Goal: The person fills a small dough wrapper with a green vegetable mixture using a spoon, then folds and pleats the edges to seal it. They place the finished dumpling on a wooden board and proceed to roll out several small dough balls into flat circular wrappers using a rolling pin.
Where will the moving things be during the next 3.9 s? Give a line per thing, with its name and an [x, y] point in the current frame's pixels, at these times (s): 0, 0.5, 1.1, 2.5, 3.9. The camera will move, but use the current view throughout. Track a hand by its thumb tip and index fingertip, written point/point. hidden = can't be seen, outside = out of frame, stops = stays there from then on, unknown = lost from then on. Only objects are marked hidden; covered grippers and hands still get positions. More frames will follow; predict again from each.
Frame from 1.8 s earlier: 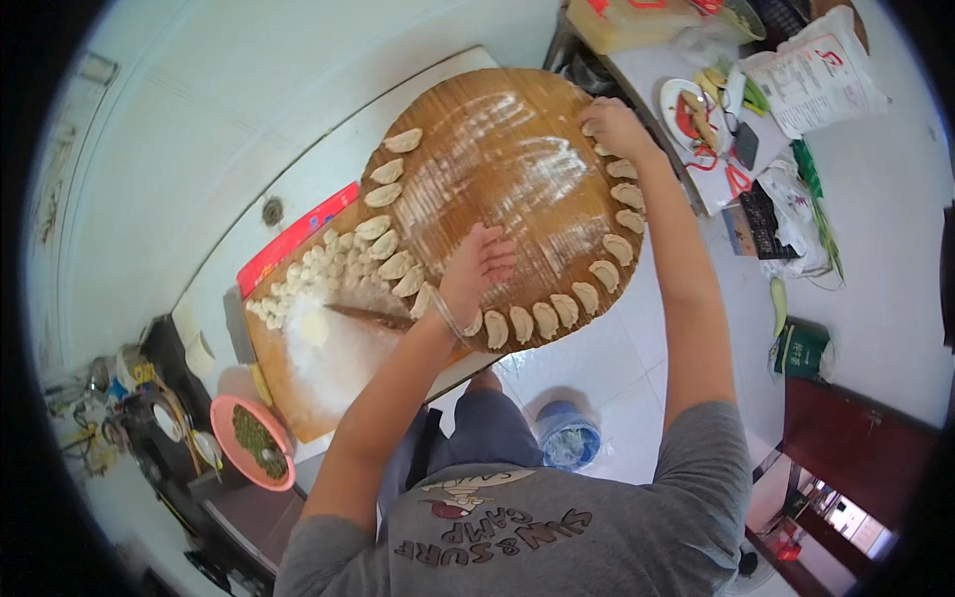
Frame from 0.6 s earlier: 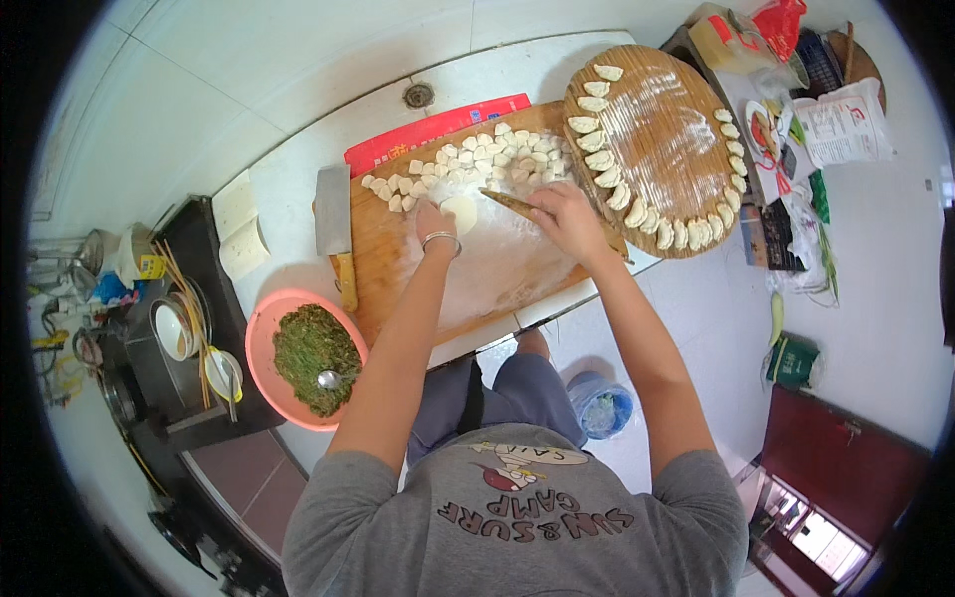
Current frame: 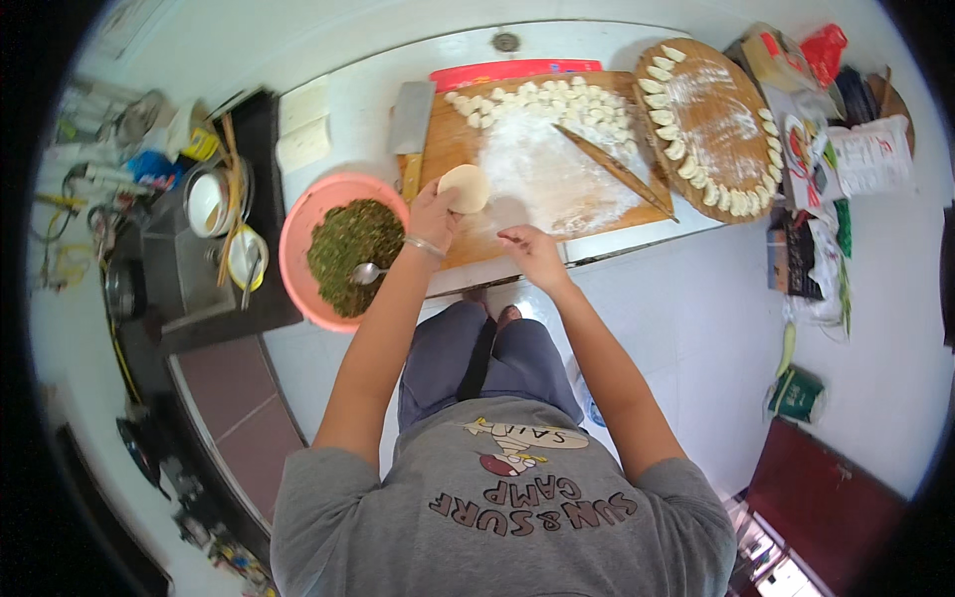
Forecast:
dumpling wrapper: [464, 190] [325, 276] [314, 305] [322, 302] [333, 302]
metal spoon: [375, 273] [377, 277] [371, 303] [321, 324] [336, 315]
left hand: [453, 186]/[454, 176] [313, 279]/[317, 259] [306, 300]/[320, 281] [301, 275]/[339, 265] [318, 272]/[354, 269]
right hand: [501, 243]/[501, 238] [422, 252]/[424, 251] [392, 308]/[387, 295] [385, 325]/[371, 313] [394, 307]/[386, 298]

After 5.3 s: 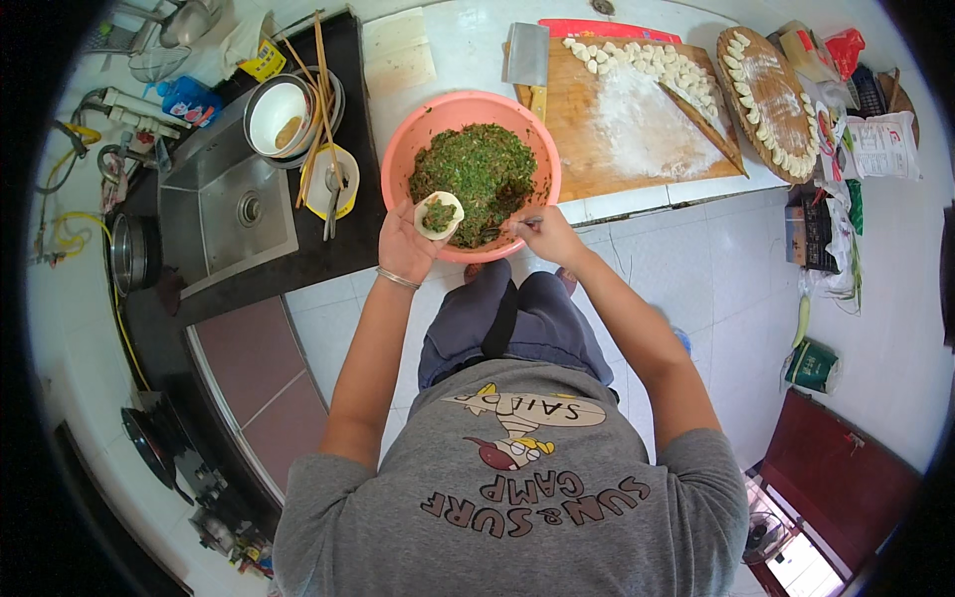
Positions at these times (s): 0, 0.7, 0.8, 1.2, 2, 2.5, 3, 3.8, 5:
dumpling wrapper: [439, 215] [430, 216] [431, 215] [439, 208] [477, 195] [469, 192] [492, 184] [644, 213] [751, 237]
metal spoon: [515, 218] [513, 226] [514, 226] [528, 195] [547, 196] [535, 181] [517, 234] [506, 217] [506, 217]
left hand: [405, 201]/[428, 187] [395, 202]/[421, 189] [396, 202]/[422, 189] [405, 191]/[432, 179] [440, 169]/[478, 161] [436, 170]/[471, 165] [447, 160]/[492, 154] [616, 175]/[647, 187] [747, 204]/[759, 226]
right hand: [517, 227]/[509, 226] [510, 236]/[501, 236] [512, 230]/[503, 231] [561, 190]/[547, 188] [590, 200]/[578, 195] [571, 175]/[559, 180] [536, 232]/[523, 218] [666, 225]/[674, 218] [762, 246]/[768, 244]

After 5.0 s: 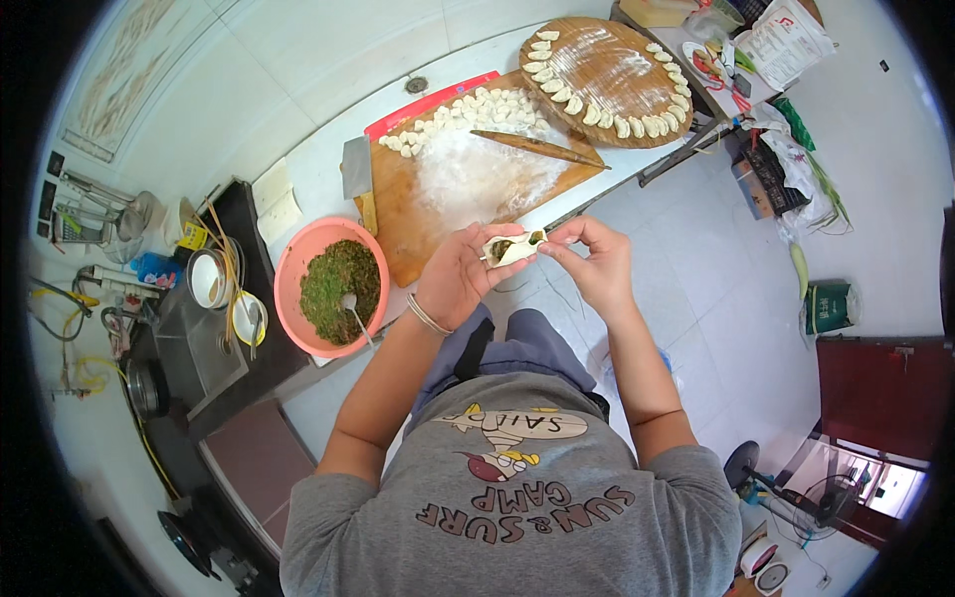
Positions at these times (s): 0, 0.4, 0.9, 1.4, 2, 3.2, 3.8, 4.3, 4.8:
dumpling wrapper: [513, 248] [514, 248] [511, 249] [512, 253] [520, 254] [537, 237] [536, 250] stops
left hand: [473, 223]/[520, 231] [477, 221]/[520, 228] [483, 221]/[519, 230] [490, 226]/[524, 234] [502, 222]/[533, 230] [499, 206]/[556, 207] [509, 218]/[556, 223] [510, 216]/[558, 231] [505, 208]/[559, 232]
right hand: [544, 248]/[552, 242] [538, 254]/[543, 230] [543, 254]/[544, 235] [543, 257]/[543, 248] [542, 260]/[534, 248] [548, 233]/[549, 221] [541, 240]/[542, 224] [542, 236]/[535, 225] [535, 232]/[530, 224]

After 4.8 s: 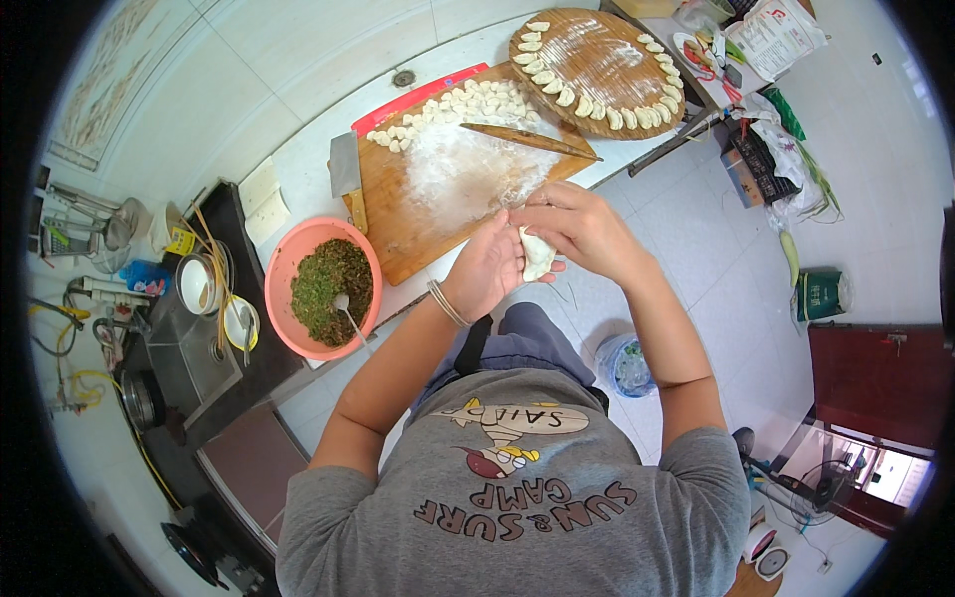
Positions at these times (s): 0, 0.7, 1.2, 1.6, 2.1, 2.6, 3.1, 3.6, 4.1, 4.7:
dumpling wrapper: [537, 254] [504, 207] [516, 213] [509, 218] [516, 230] [527, 241] [539, 245] [570, 253] [604, 253] [576, 211]
left hand: [501, 205]/[556, 228] [448, 184]/[516, 179] [474, 193]/[523, 189] [468, 196]/[515, 194] [484, 204]/[529, 207] [498, 212]/[542, 219] [510, 209]/[554, 222] [544, 209]/[587, 230] [578, 202]/[617, 233] [561, 162]/[599, 210]
right hand: [533, 230]/[527, 222] [549, 242]/[545, 227] [537, 233]/[547, 225] [547, 232]/[543, 218] [547, 241]/[543, 226] [553, 247]/[553, 239] [566, 247]/[558, 237] [596, 247]/[588, 236] [623, 248]/[620, 237] [594, 210]/[588, 196]

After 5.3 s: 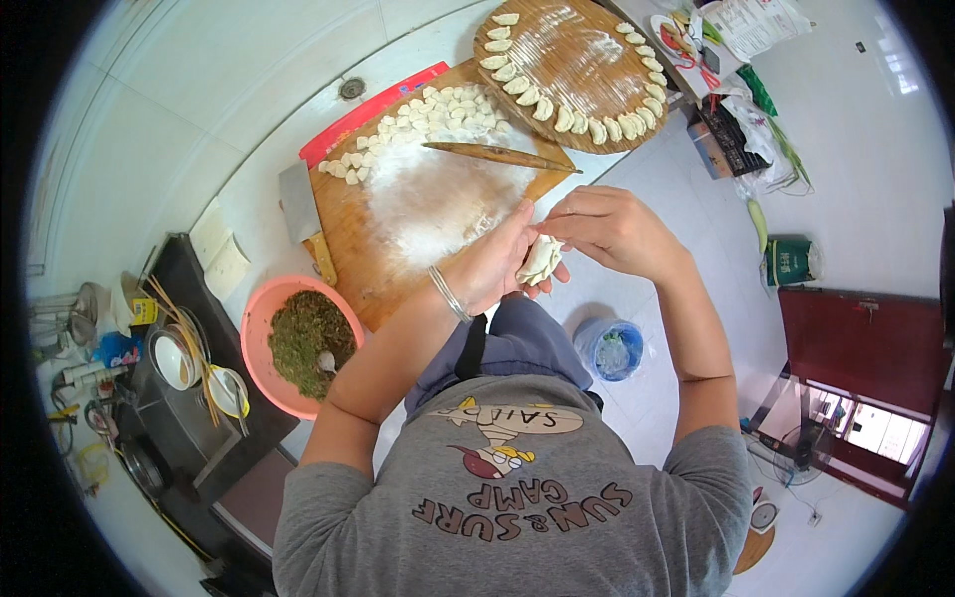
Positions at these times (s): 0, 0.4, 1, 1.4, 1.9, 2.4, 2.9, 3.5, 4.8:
dumpling wrapper: [540, 260] [560, 212] [610, 151] [616, 140] [616, 141] [585, 110] [595, 100] stops
wooden rolling pin: [503, 155] [503, 155] [503, 155] [503, 155] [503, 155] [503, 155] [503, 155] [500, 169] [463, 216]
small dough piece: hidden hidden hidden hidden hidden hidden [363, 172] [355, 188] [444, 203]
left hand: [522, 197]/[567, 248] [535, 156]/[582, 199] [583, 116]/[621, 133] [592, 113]/[625, 127] [603, 111]/[620, 125] [522, 128]/[535, 142] [429, 192]/[427, 199] [361, 196]/[351, 189] [410, 223]/[382, 208]
right hand: [569, 241]/[553, 231] [587, 192]/[574, 181] [627, 149]/[631, 144] [631, 135]/[631, 131] [612, 140]/[612, 129] [583, 109]/[589, 103] [525, 155]/[524, 142] [523, 180]/[521, 159] [496, 210]/[480, 191]

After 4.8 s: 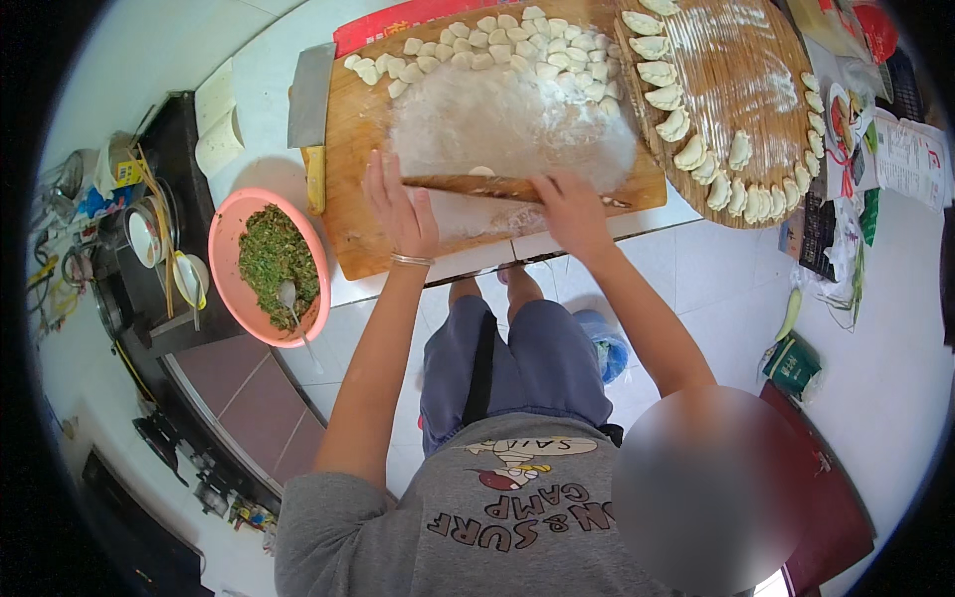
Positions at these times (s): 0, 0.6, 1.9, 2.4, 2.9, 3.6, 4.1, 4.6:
wooden rolling pin: [504, 188] [485, 164] [493, 178] [477, 192] [490, 158] [533, 118] [548, 111] [501, 188]
left hand: [428, 184]/[400, 150] [434, 163]/[413, 127] [452, 173]/[430, 136] [431, 198]/[409, 163] [482, 174]/[480, 152] [497, 194]/[478, 150] [508, 169]/[507, 121] [439, 193]/[411, 157]
right hand: [546, 202]/[537, 172] [510, 163]/[512, 122] [529, 167]/[531, 124] [523, 180]/[519, 141] [528, 173]/[523, 145] [570, 169]/[580, 152] [582, 169]/[592, 152] [539, 186]/[537, 154]

